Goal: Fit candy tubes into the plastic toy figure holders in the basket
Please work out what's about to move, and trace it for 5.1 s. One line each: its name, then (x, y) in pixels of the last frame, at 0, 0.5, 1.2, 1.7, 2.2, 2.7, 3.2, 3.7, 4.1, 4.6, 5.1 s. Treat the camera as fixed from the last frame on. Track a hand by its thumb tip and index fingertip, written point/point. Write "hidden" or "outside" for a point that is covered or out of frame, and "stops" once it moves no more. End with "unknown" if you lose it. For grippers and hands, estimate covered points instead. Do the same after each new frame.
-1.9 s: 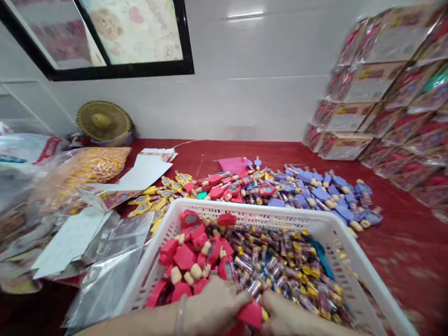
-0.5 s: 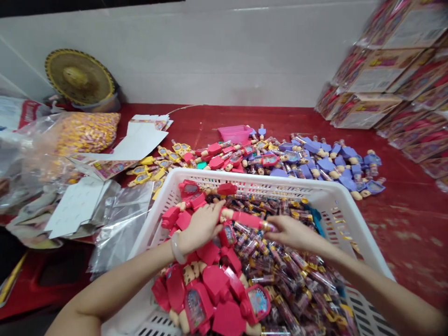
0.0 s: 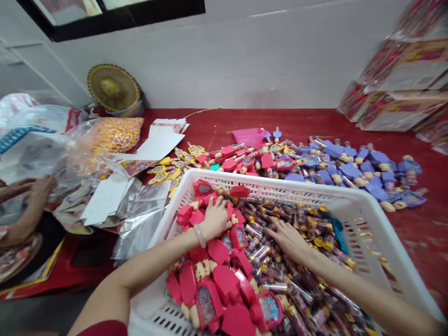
red toy figure holder: hidden (250, 227) (257, 240) (265, 269) (267, 277) (263, 257) (263, 269) (269, 168) stops
red toy figure holder: hidden hidden hidden hidden hidden hidden hidden hidden (239, 240) (244, 230) (253, 259)
clear candy tube with yellow cap: hidden (275, 231) (272, 261) (274, 297) (274, 289) (269, 258) (272, 272) hidden hidden hidden hidden
left hand: (232, 223)/(230, 212) (255, 242)/(249, 233) (260, 269)/(260, 255) (259, 292)/(252, 292) (261, 289)/(256, 283) (259, 272)/(253, 264) (247, 273)/(258, 262) (232, 237)/(241, 221) (247, 251)/(245, 237) (247, 233)/(251, 218) (254, 240)/(241, 229)
right hand: (277, 236)/(263, 230) (277, 237)/(276, 228) (271, 267)/(265, 254) (273, 294)/(264, 283) (273, 287)/(266, 274) (272, 256)/(266, 247) (266, 287)/(268, 282) (274, 236)/(267, 218) (268, 264)/(264, 259) (268, 238)/(262, 232) (271, 259)/(259, 238)

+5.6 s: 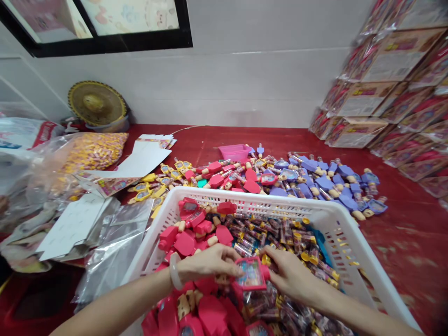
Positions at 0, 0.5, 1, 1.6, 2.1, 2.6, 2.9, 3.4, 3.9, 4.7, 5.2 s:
red toy figure holder: (249, 274) (247, 280) (252, 288) (245, 270) (250, 280) (251, 308) (249, 309) (249, 281) (250, 292) (276, 185) (269, 190)
clear candy tube with yellow cap: (269, 262) (268, 279) (275, 285) (269, 272) hidden hidden hidden hidden hidden (276, 206) hidden
left hand: (245, 275)/(242, 270) (252, 290)/(249, 280) (255, 292)/(252, 290) (250, 281)/(247, 269) (247, 298)/(251, 275) (258, 315)/(248, 316) (255, 319)/(252, 302) (252, 293)/(252, 282) (239, 302)/(249, 287) (236, 266)/(241, 242) (238, 284)/(234, 273)
right hand: (264, 268)/(262, 266) (268, 279)/(265, 277) (273, 282)/(267, 282) (274, 273)/(267, 272) (271, 276)/(267, 280) (268, 296)/(270, 304) (271, 301)/(268, 302) (269, 279)/(263, 274) unknown

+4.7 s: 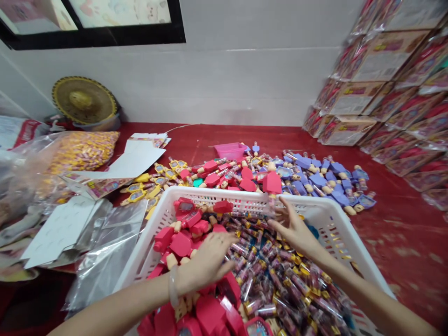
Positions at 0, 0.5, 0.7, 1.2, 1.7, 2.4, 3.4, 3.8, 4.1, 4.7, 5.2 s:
red toy figure holder: hidden (236, 282) (235, 257) (233, 255) (237, 283) (235, 295) (243, 290) (244, 312) (242, 286) (246, 258) (256, 242)
clear candy tube with yellow cap: hidden hidden (265, 235) (261, 248) (259, 270) (259, 290) (265, 290) (261, 290) (259, 290) (266, 262) (240, 252)
left hand: (234, 264)/(238, 241) (235, 282)/(232, 271) (237, 248)/(232, 249) (236, 244)/(236, 234) (246, 292)/(250, 263) (249, 294)/(243, 302) (249, 302)/(256, 279) (253, 310)/(252, 313) (245, 303)/(249, 279) (230, 266)/(243, 247) outside/(234, 305)
right hand: (269, 223)/(272, 201) (263, 271)/(255, 262) (260, 241)/(255, 228) (258, 251)/(264, 246) (258, 278)/(248, 266) (258, 300)/(247, 285) (267, 288)/(260, 285) (262, 310)/(260, 303) (259, 301)/(256, 294) (260, 270)/(255, 263) (255, 299)/(248, 279)

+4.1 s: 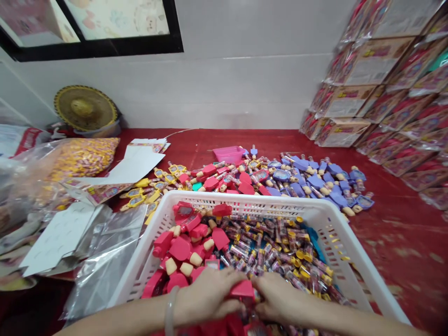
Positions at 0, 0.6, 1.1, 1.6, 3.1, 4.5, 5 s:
red toy figure holder: (242, 289) (245, 260) (254, 244) stops
red toy figure holder: hidden hidden (234, 321) (238, 277) (235, 281) (242, 298) (239, 285)
clear candy tube with yellow cap: (258, 293) (264, 264) (238, 255) stops
clear candy tube with yellow cap: hidden hidden hidden hidden (253, 284) (264, 301) (261, 285)
left hand: (244, 306)/(248, 283) (230, 270)/(241, 249) outside/(234, 310) (240, 286)/(232, 275) (245, 296)/(236, 283) (242, 311)/(239, 288) (241, 304)/(240, 289)
right hand: (259, 304)/(256, 298) (259, 273)/(255, 266) (256, 303)/(248, 283) (253, 260)/(242, 250) (256, 290)/(245, 277) (253, 308)/(249, 306) (262, 288)/(257, 283)

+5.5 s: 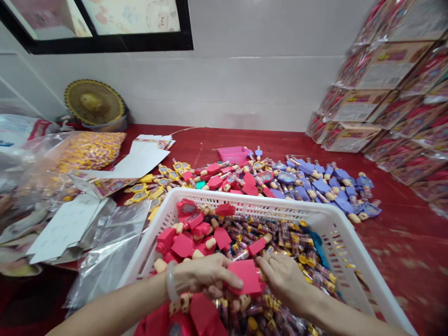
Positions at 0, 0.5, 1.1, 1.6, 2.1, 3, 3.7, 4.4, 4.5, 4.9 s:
red toy figure holder: (257, 246) (257, 246) (256, 250) (282, 167) (282, 185) stops
red toy figure holder: (244, 278) (249, 257) (250, 181) stops
red toy figure holder: (256, 279) (256, 279) (256, 279) (256, 279) (245, 297) (236, 275) (238, 292) (240, 289) (239, 291) (241, 297)
clear candy tube with yellow cap: (241, 256) (240, 253) (239, 250) (288, 183) hidden hidden hidden hidden hidden hidden
clear candy tube with yellow cap: (264, 276) (267, 265) hidden hidden hidden hidden hidden hidden hidden hidden
clear candy tube with yellow cap: hidden hidden hidden (267, 258) (251, 264) (260, 276) (262, 298) (267, 301) (265, 305) (265, 313)
left hand: (243, 294)/(242, 294) (231, 258)/(244, 243) (222, 291)/(227, 279) (233, 275)/(236, 263) (241, 322)/(251, 288) (244, 276)/(239, 277) (247, 294)/(243, 297) (247, 306)/(247, 290) (249, 311)/(248, 295) (249, 314)/(248, 304)
right hand: (265, 272)/(257, 269) (260, 275)/(260, 270) (268, 251)/(256, 243) (269, 259)/(263, 256) (254, 273)/(247, 265) (258, 283)/(253, 266) (261, 303)/(254, 284) (263, 307)/(256, 289) (263, 313)/(256, 293) (263, 322)/(257, 306)

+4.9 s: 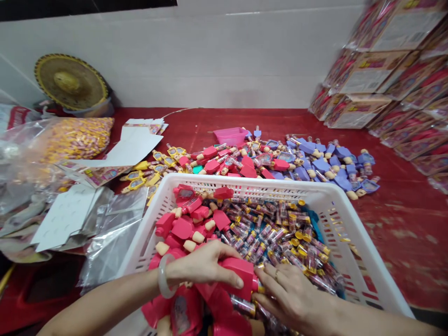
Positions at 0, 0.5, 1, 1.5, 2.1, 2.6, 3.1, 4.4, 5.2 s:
red toy figure holder: (237, 277) (239, 260) (244, 273) (250, 283) (247, 276) (271, 178) stops
red toy figure holder: hidden (222, 220) (222, 220) (222, 220) (222, 220) (224, 223) (229, 222) (236, 311) (240, 314)
clear candy tube with yellow cap: (262, 287) (264, 265) (266, 275) (269, 288) (265, 277) hidden hidden hidden hidden
clear candy tube with yellow cap: hidden hidden hidden hidden hidden hidden (252, 233) (264, 316) (268, 305)
left hand: (247, 289)/(245, 279) (242, 272)/(246, 252) (251, 273)/(249, 285) (248, 296)/(251, 274) (233, 279)/(247, 266) (219, 227)/(228, 212) (225, 227)/(224, 218) (248, 331)/(240, 315) (229, 313)/(234, 295)
right hand: (260, 295)/(254, 280) (258, 267)/(255, 254) (267, 264)/(268, 272) (263, 302)/(267, 300) (259, 294)/(265, 291) (265, 218)/(257, 205) (253, 242)/(253, 239) (260, 325)/(254, 308) (256, 315)/(258, 316)

